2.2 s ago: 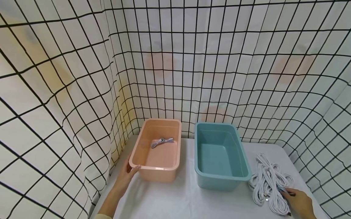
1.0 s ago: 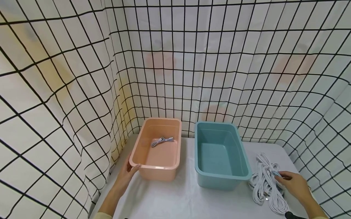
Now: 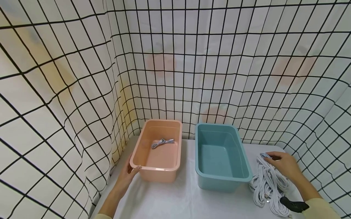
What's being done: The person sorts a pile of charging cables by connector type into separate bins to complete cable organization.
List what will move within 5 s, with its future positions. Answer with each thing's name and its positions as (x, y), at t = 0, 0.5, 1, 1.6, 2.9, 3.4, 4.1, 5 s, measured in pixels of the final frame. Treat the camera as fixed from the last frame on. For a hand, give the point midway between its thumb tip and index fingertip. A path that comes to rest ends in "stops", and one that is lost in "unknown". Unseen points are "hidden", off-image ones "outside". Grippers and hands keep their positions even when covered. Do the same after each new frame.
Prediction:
small gray coiled cable: (267, 156) (255, 145) (232, 137) (215, 132) (179, 121) (166, 122) (160, 148) (160, 148)
right hand: (266, 156) (255, 145) (232, 138) (214, 132) (179, 121) (166, 121) (175, 121) (174, 123)

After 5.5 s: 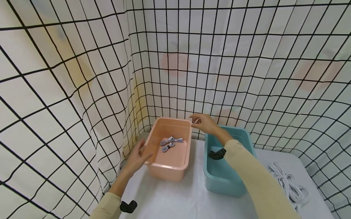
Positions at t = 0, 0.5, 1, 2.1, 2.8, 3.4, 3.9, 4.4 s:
left hand: (151, 145) (159, 142) (167, 141) (190, 142) (205, 146) (215, 159) (214, 163) (214, 163)
right hand: (193, 121) (201, 122) (209, 125) (232, 129) (249, 133) (266, 144) (276, 153) (287, 170)

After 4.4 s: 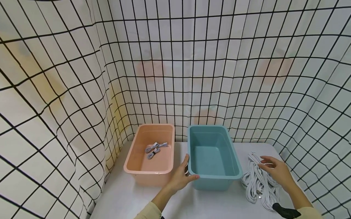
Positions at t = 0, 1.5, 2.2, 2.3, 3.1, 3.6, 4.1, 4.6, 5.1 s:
large white coiled cable: (262, 175) (264, 174) (267, 169) (266, 166) (257, 148) (247, 140) (236, 137) (226, 138) (210, 142)
right hand: (261, 160) (274, 184) (273, 169) (272, 166) (260, 148) (251, 142) (240, 138) (230, 138) (215, 138)

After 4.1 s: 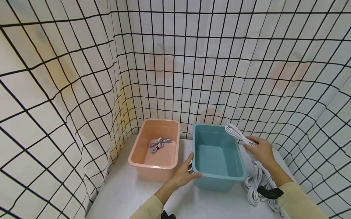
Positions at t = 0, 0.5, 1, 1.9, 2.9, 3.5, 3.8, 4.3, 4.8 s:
large white coiled cable: (243, 139) (233, 139) (216, 142) (203, 158) stops
right hand: (247, 140) (237, 140) (221, 138) (220, 141) (236, 144) (250, 151) (255, 157) (260, 171) (256, 182)

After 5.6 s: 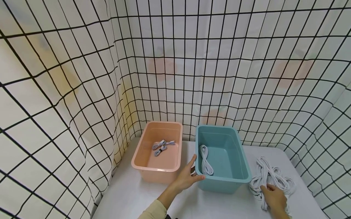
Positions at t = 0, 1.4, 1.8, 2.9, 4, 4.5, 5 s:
long white coiled cable: (264, 186) (268, 181) (267, 178) (267, 170) (256, 152) (253, 150) (245, 146)
right hand: (267, 185) (270, 178) (270, 175) (269, 166) (258, 150) (254, 147) (247, 144)

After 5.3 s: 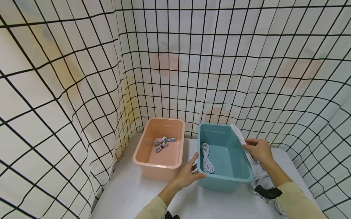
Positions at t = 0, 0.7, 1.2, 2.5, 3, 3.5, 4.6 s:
long white coiled cable: (244, 145) (237, 142) (215, 160) stops
right hand: (246, 143) (239, 140) (234, 134) (240, 142) (245, 144) (249, 146) (257, 154)

